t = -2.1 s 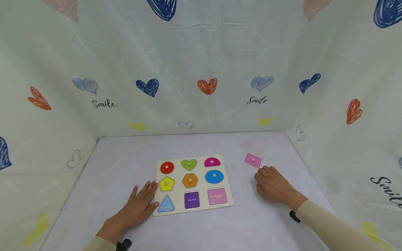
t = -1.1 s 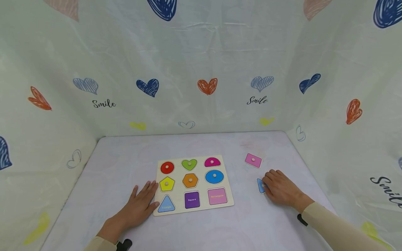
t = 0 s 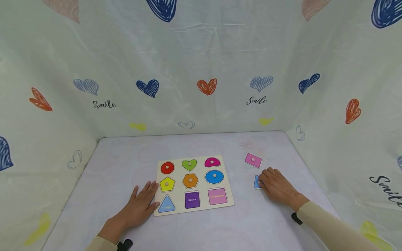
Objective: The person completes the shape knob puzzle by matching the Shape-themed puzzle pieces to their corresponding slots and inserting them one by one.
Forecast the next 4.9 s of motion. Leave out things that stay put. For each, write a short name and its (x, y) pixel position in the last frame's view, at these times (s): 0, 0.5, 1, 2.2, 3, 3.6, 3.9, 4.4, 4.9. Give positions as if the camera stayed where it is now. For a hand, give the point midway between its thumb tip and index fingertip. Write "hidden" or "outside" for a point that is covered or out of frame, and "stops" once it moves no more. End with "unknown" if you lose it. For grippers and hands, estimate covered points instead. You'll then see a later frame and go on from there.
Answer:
light blue triangle puzzle piece: (259, 183) (255, 180) (247, 177) (219, 176) (200, 182) (182, 192) (178, 195) (173, 200) (169, 203)
right hand: (260, 184) (257, 181) (248, 177) (220, 177) (200, 183) (182, 192) (177, 195) (171, 199) (167, 201)

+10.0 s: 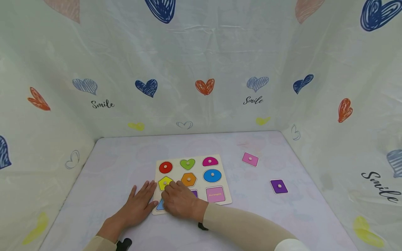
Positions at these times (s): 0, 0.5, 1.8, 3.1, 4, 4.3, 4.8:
purple square puzzle piece: (279, 186) (279, 186) (279, 186) (278, 183) (277, 181) (273, 180) (251, 176)
right hand: (162, 202) (169, 195) (242, 180) (279, 183) (279, 183) (277, 182) (253, 176)

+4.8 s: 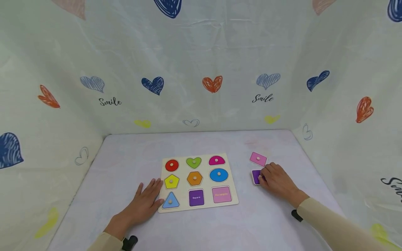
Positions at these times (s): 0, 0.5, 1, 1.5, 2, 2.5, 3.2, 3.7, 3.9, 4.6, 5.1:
purple square puzzle piece: (259, 177) (236, 173) (214, 180) (202, 191) (197, 197) stops
right hand: (262, 177) (236, 175) (214, 181) (201, 190) (194, 197) (193, 198) (193, 196) (201, 182) (209, 176) (246, 161) (261, 159)

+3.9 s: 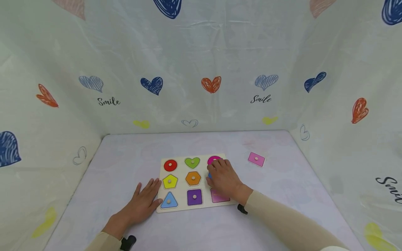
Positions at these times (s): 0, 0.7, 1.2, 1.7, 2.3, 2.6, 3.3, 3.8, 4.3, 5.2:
pink rectangle puzzle piece: (256, 159) (256, 159) (256, 159) (256, 158) (255, 159) (251, 160) (238, 166) (230, 175) (222, 188) (219, 194)
right hand: (207, 175) (244, 161) (259, 159) (259, 160) (257, 161) (253, 162) (239, 168) (229, 177) (223, 189) (219, 194)

